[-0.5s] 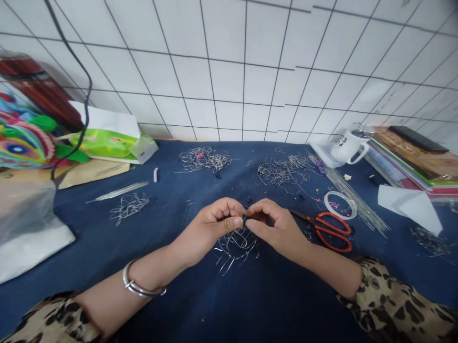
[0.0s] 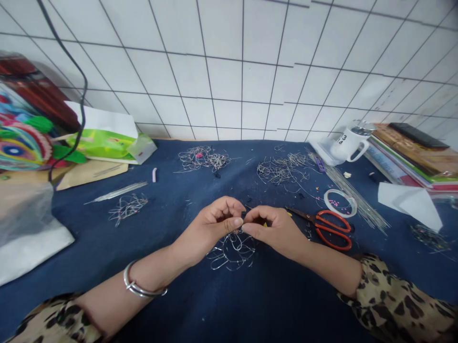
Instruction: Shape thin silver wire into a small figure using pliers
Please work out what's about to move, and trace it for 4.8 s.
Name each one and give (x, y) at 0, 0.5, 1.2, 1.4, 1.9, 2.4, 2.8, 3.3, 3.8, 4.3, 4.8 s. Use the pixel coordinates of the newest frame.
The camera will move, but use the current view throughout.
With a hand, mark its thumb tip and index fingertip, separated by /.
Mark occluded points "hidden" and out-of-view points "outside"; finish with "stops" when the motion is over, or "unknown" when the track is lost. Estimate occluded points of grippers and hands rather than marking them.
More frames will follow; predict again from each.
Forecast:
looped silver wire figure: (233, 248) (239, 249) (238, 243) (237, 237) (230, 225) (230, 222) (233, 224) (234, 226) stops
yellow-handled pliers: (266, 223) (266, 223) (266, 223) (266, 223) (257, 211) (265, 203) (260, 215) stops
left hand: (243, 218)/(243, 213) (244, 222)/(243, 216) (244, 224)/(243, 216) (240, 222)/(238, 215) (231, 210)/(228, 206) (229, 209)/(228, 204) (232, 213)/(231, 207) (234, 213)/(232, 211) (235, 214)/(232, 215) stops
right hand: (245, 227)/(246, 227) (250, 221)/(251, 224) (250, 220)/(248, 223) (257, 230)/(257, 206) (269, 227)/(262, 210) (266, 218)/(269, 206) (258, 231)/(262, 217) (259, 232)/(265, 222) (260, 231)/(266, 223) (263, 228)/(264, 223) (261, 226)/(265, 222)

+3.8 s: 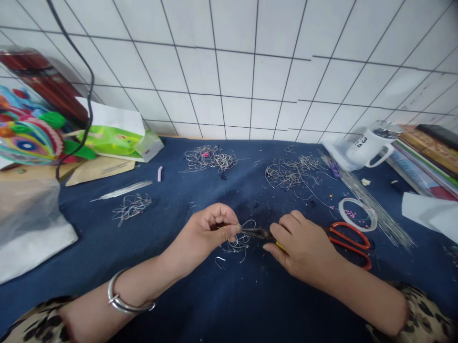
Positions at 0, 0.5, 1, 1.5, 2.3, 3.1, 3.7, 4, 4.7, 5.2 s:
looped silver wire figure: (240, 240) (240, 240) (239, 242) (240, 240) (243, 239) (242, 237) (242, 236) (243, 236) (244, 235) (244, 232)

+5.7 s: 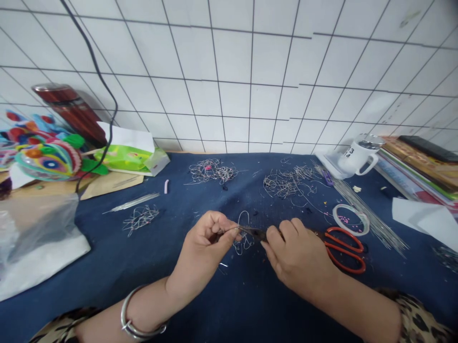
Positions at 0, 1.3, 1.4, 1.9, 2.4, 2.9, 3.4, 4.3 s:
looped silver wire figure: (243, 234) (234, 230) (233, 230) (221, 220) (217, 218) (213, 214) (212, 216) (215, 218)
yellow-handled pliers: (263, 235) (267, 235) (267, 234) (271, 238) (257, 242) (245, 234) (266, 239) (237, 261)
small bunch of bent wire bits: hidden hidden hidden hidden (221, 240) (221, 240) (240, 241) (244, 238)
left hand: (237, 229)/(229, 230) (231, 219)/(228, 219) (230, 219)/(228, 219) (215, 209)/(212, 207) (214, 210)/(213, 208) (209, 208)/(207, 204) (209, 208)/(206, 206) (211, 210)/(210, 209)
right hand: (267, 243)/(273, 238) (270, 240)/(268, 233) (269, 241)/(267, 232) (272, 243)/(270, 232) (256, 249)/(254, 238) (243, 240)/(243, 231) (267, 248)/(267, 237) (243, 274)/(244, 258)

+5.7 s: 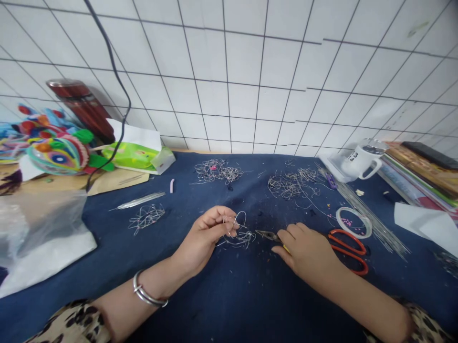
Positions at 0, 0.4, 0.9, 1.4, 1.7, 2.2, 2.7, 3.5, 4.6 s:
looped silver wire figure: (238, 231) (241, 232) (242, 235) (245, 237) (246, 238) (247, 236) (246, 237) (245, 239) (236, 230)
left hand: (234, 223)/(235, 218) (234, 229)/(238, 218) (234, 236)/(241, 220) (242, 232)/(243, 225) (243, 233)/(243, 226) (243, 234)/(243, 228) (241, 232)/(243, 227) (241, 230)/(244, 226) (233, 218)/(231, 220)
right hand: (277, 247)/(284, 243) (278, 247)/(285, 243) (280, 247)/(286, 244) (278, 248)/(279, 239) (277, 251)/(278, 240) (279, 247)/(279, 235) (278, 249)/(279, 237) (278, 249)/(278, 241) (287, 241)/(297, 252)

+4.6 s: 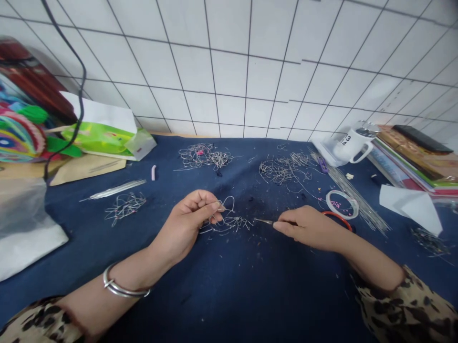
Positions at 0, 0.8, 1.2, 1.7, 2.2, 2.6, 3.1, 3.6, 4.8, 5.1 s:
looped silver wire figure: (224, 216) (226, 215) (224, 217) (221, 217) (228, 218) (232, 219) (236, 218) (237, 219) (241, 218) (241, 217)
yellow-handled pliers: (276, 224) (268, 215) (279, 220) (259, 203) (247, 205) (250, 204) (253, 202) (255, 201) (260, 201) (259, 201)
small bunch of bent wire bits: (244, 224) (244, 224) (252, 222) (236, 188) (228, 190) (233, 189) (238, 186) (239, 184) (244, 182) (244, 182)
left hand: (220, 204)/(218, 205) (222, 204)/(220, 204) (221, 203)/(220, 205) (215, 202)/(215, 203) (220, 207)/(220, 206) (219, 206)/(225, 205) (222, 211)/(225, 205) (223, 210)/(227, 204) (232, 224)/(231, 203) (231, 223)/(231, 202)
right hand: (277, 225)/(287, 235) (268, 223)/(274, 222) (280, 228)/(283, 228) (258, 208)/(258, 219) (243, 211)/(246, 218) (247, 212)/(249, 217) (251, 210)/(253, 216) (252, 208)/(253, 214) stops

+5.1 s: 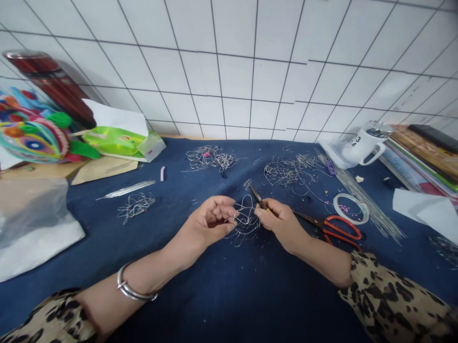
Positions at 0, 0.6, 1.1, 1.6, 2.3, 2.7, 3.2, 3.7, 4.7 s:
looped silver wire figure: (244, 219) (246, 220) (247, 220) (245, 217) (247, 221) (247, 223) (245, 217) (245, 219) (238, 246)
yellow-handled pliers: (263, 204) (263, 203) (261, 203) (264, 205) (263, 206) (263, 205) (264, 204) (263, 205) (252, 220)
left hand: (234, 225)/(235, 204) (238, 226)/(236, 204) (238, 225)/(237, 204) (237, 223)/(235, 203) (241, 229)/(239, 207) (241, 226)/(240, 212) (237, 220)/(234, 207) (239, 223)/(236, 213) (239, 229)/(251, 223)
right hand: (257, 211)/(258, 215) (258, 211)/(260, 215) (259, 213)/(261, 217) (261, 217)/(259, 214) (259, 217)/(258, 214) (259, 215)/(257, 214) (261, 216)/(257, 212) (258, 219)/(256, 212) (248, 235)/(253, 221)

